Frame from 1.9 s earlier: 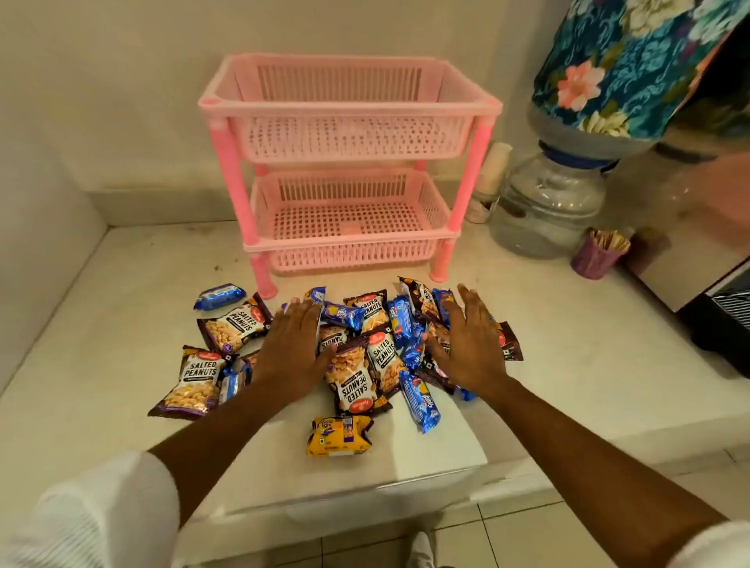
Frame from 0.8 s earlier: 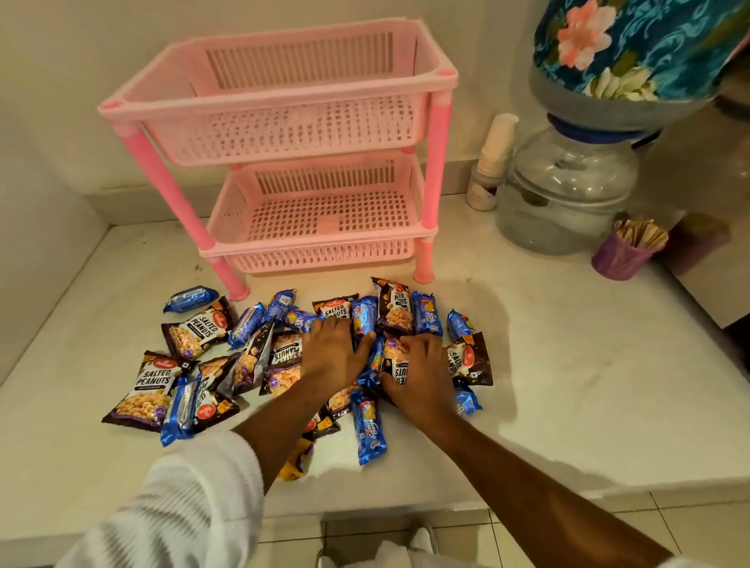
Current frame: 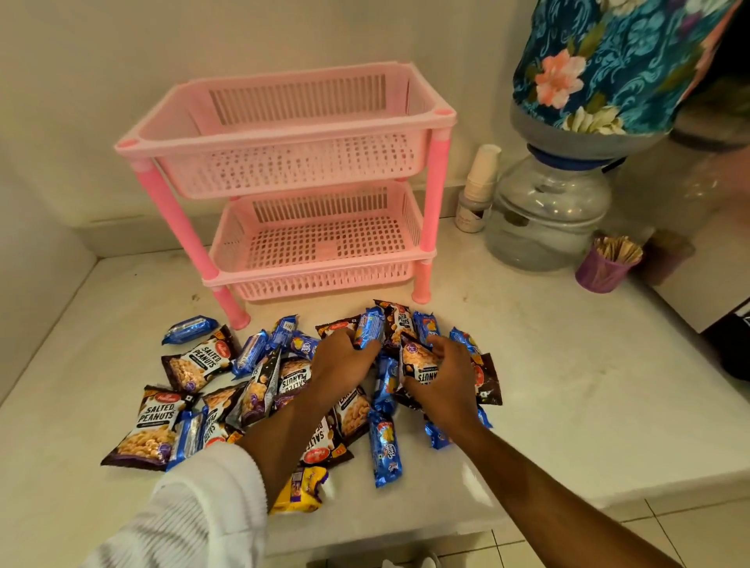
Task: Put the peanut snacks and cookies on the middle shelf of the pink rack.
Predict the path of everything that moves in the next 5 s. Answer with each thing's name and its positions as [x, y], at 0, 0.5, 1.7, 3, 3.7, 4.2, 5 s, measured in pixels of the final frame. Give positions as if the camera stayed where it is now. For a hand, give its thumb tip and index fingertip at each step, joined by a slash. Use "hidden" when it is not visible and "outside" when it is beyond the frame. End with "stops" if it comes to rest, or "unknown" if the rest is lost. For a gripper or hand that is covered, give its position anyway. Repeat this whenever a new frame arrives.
blue cookie packet: [370, 327] [357, 318] [265, 266] [268, 227] [262, 224] [262, 229] [259, 234]
salted peanuts packet: [420, 365] [390, 331] [320, 278] [301, 230] [301, 232] [294, 232] [291, 228]
left hand: [377, 340]/[361, 351] [356, 323]/[371, 327] [274, 279]/[257, 260] [279, 238]/[253, 231] [272, 245]/[260, 224] [265, 248]/[255, 226] [270, 244]/[269, 239]
right hand: [402, 378]/[429, 338] [373, 341]/[391, 309] [328, 267]/[324, 271] [312, 235]/[319, 227] [310, 239]/[312, 233] [305, 238]/[305, 233] [323, 227]/[320, 226]

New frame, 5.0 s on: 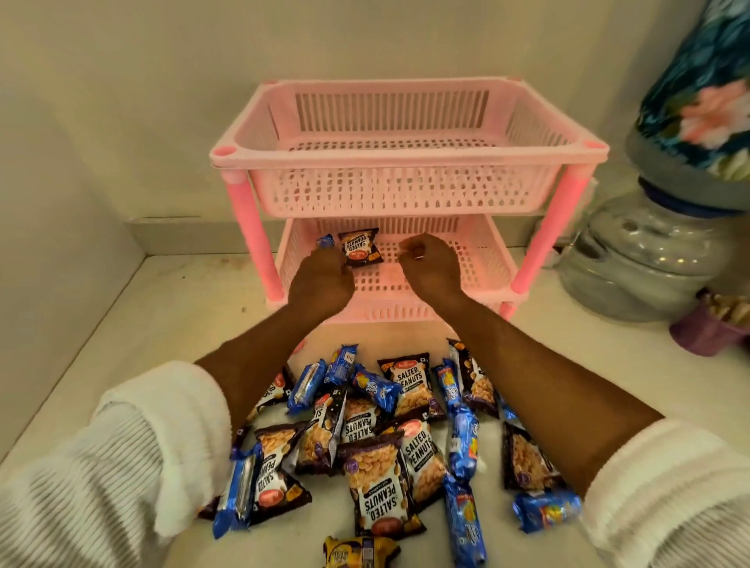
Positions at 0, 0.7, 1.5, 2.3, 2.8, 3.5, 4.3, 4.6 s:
salted peanuts packet: [410, 384] [410, 384] [429, 378] [424, 291] [394, 244] [407, 248] [397, 244] [393, 245]
salted peanuts packet: [473, 377] [473, 377] [478, 354] [472, 277] [444, 234] [427, 248] [430, 243] [435, 245]
left hand: [345, 268]/[342, 261] [421, 388]/[390, 369] [437, 389]/[432, 353] [422, 291]/[426, 262] [394, 242]/[391, 226] [399, 261]/[408, 232] [395, 269]/[399, 237] [406, 279]/[406, 252]
right hand: [403, 254]/[400, 252] [460, 387]/[481, 353] [468, 373]/[489, 363] [455, 284]/[475, 265] [429, 245]/[446, 219] [439, 268]/[434, 233] [420, 265]/[432, 238] [417, 254]/[430, 242]

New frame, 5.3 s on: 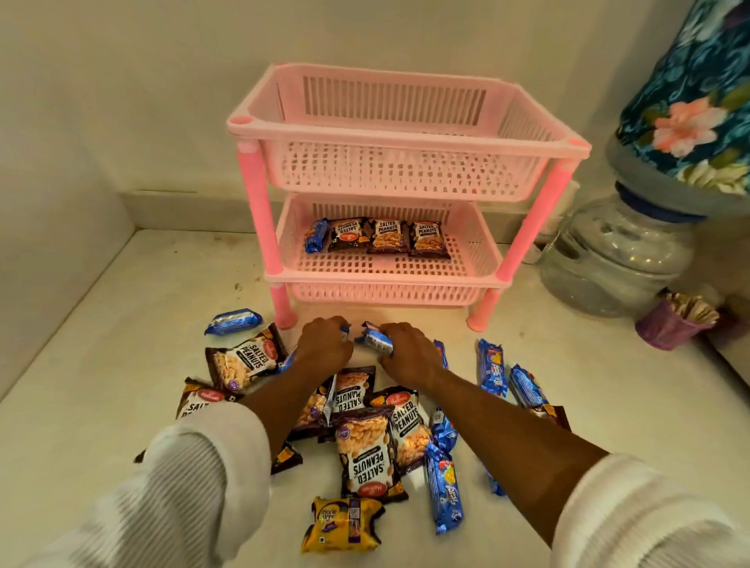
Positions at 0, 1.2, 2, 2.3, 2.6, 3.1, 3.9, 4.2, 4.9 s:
blue cookie packet: [345, 331] [421, 248] [412, 260] [413, 260] [426, 258] [459, 268] [471, 266] stops
blue cookie packet: [376, 340] [457, 224] [449, 234] [448, 233] [454, 238] stops
blue cookie packet: [443, 429] [443, 429] [443, 429] [443, 429] [443, 429] [443, 429] [443, 429] [443, 429] [457, 397]
left hand: [350, 343]/[347, 326] [428, 240]/[419, 223] [420, 258]/[409, 241] [421, 259]/[411, 241] [436, 254]/[424, 237] [470, 266]/[453, 260] [453, 263]/[456, 257] [425, 316]/[432, 301] [422, 410]/[404, 388]
right hand: [381, 358]/[382, 330] [450, 232]/[466, 218] [453, 236]/[457, 235] [458, 237]/[457, 231] [466, 209]/[471, 195] [495, 327]/[477, 305] [487, 356]/[475, 344] [451, 374]/[453, 356] [444, 415]/[471, 384]

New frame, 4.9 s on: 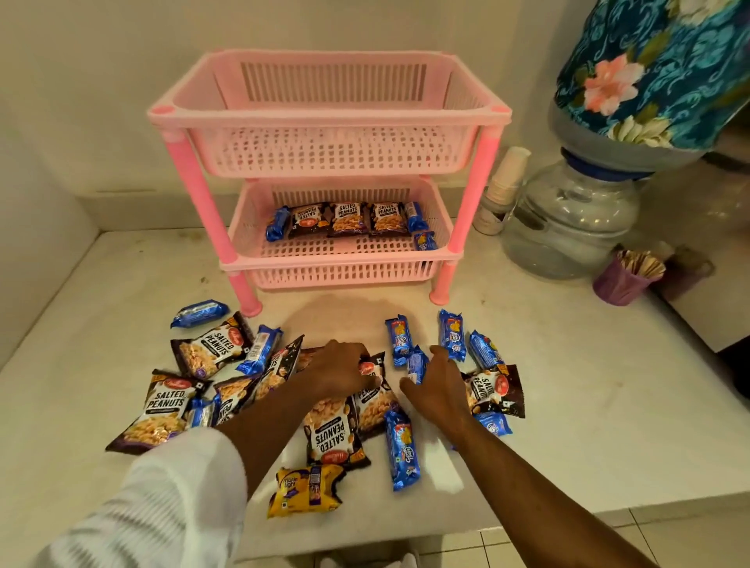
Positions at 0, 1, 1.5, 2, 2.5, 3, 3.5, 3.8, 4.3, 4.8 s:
salted peanuts packet: [373, 395] [370, 281] [373, 231] [373, 243] [380, 242] [374, 243] [364, 242] stops
blue cookie packet: [416, 365] [426, 267] [400, 210] [392, 231] [393, 247] stops
salted peanuts packet: [278, 370] [278, 370] [278, 370] [278, 370] [278, 370] [278, 370] [278, 370] [278, 370] [290, 361] [289, 347]
left hand: [381, 380]/[366, 361] [368, 259]/[359, 247] [371, 198]/[360, 202] [376, 220]/[359, 218] [383, 250]/[382, 222] [377, 251]/[374, 231] [351, 234]/[356, 229] [322, 286]/[325, 288] [295, 377]/[274, 349] [291, 350]/[278, 344]
right hand: [402, 382]/[429, 352] [420, 267]/[440, 252] [394, 214]/[404, 202] [391, 245]/[399, 227] [397, 250]/[395, 244] [393, 254]/[397, 235] [389, 239]/[394, 229] [371, 279]/[371, 273] [395, 354]/[405, 324] [393, 346]/[395, 318]

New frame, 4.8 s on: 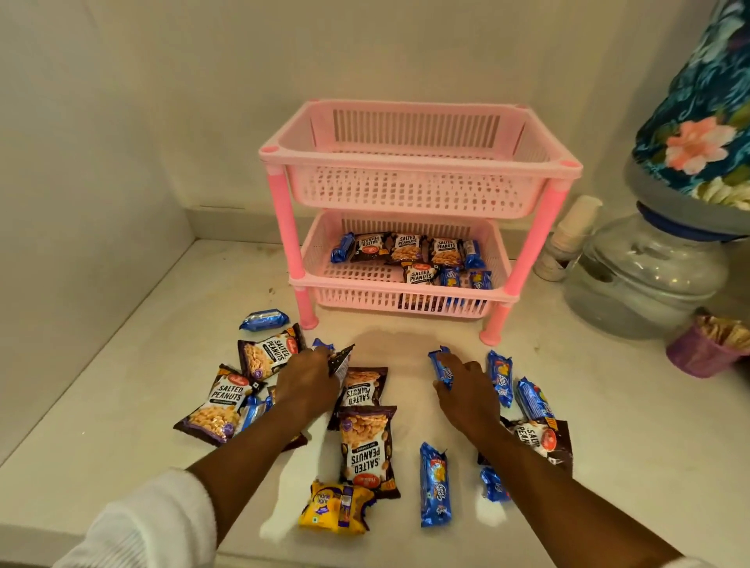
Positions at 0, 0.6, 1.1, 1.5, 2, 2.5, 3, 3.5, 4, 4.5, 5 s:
salted peanuts packet: [340, 363] [349, 309] [359, 256] [358, 233] [355, 253] [354, 276] [357, 276] [357, 269] [358, 273] [343, 273] [343, 273]
blue cookie packet: [442, 365] [397, 322] [383, 264] [391, 248] [391, 245] [385, 258] [373, 273] [376, 278] [383, 274] stops
left hand: [341, 366]/[330, 359] [350, 303]/[345, 289] [362, 254]/[368, 248] [369, 232]/[355, 213] [337, 265]/[348, 226] [340, 274]/[358, 263] [344, 274]/[356, 263] [357, 283]/[353, 289] [343, 264]/[360, 260] [333, 322]/[362, 314] [358, 387]/[354, 362]
right hand: [437, 379]/[442, 351] [400, 325]/[405, 310] [377, 266]/[394, 249] [386, 248]/[404, 239] [388, 245]/[405, 237] [375, 268]/[388, 248] [367, 283]/[383, 268] [375, 283]/[378, 267] [388, 274]/[387, 260] [423, 294]/[416, 290] [382, 388]/[395, 377]

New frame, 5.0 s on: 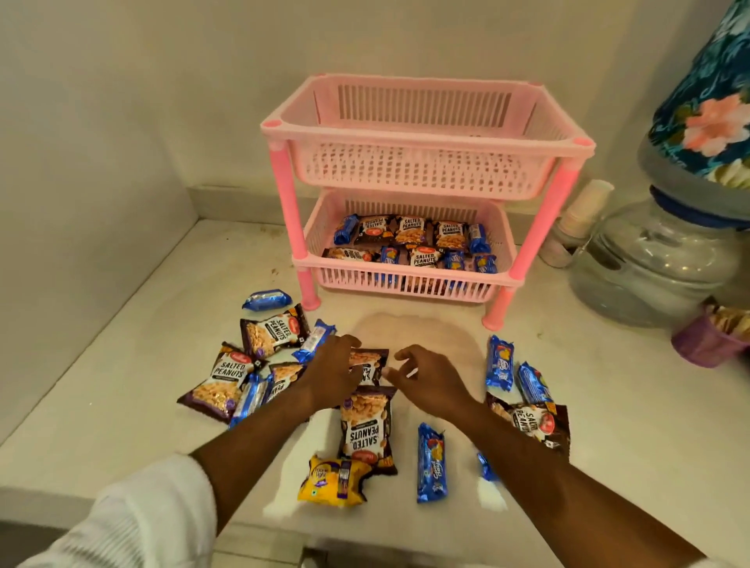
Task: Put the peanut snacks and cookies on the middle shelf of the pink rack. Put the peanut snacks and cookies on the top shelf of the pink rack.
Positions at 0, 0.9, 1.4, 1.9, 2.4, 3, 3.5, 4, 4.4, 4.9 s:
salted peanuts packet: [368, 368] [366, 359] [360, 331] [349, 294] [304, 129] [341, 91] [355, 123] [360, 135] [360, 135] [344, 127]
salted peanuts packet: [367, 429] [383, 416] [396, 374] [399, 310] [351, 122] [407, 91] [402, 120] [394, 135] [387, 133] [393, 118]
left hand: [358, 367]/[355, 343] [357, 370]/[345, 342] [349, 342]/[361, 313] [332, 308]/[346, 261] [305, 150]/[291, 88] [317, 78]/[335, 47] [337, 107]/[341, 104] [355, 139]/[370, 111] [345, 126]/[355, 127] [355, 92]/[367, 86]
right hand: [382, 368]/[395, 358] [375, 407]/[395, 371] [391, 379]/[408, 343] [403, 288]/[421, 268] [371, 95]/[363, 84] [413, 98]/[423, 58] [410, 113]/[404, 100] [400, 140]/[396, 126] [391, 144]/[397, 135] [395, 89]/[400, 78]

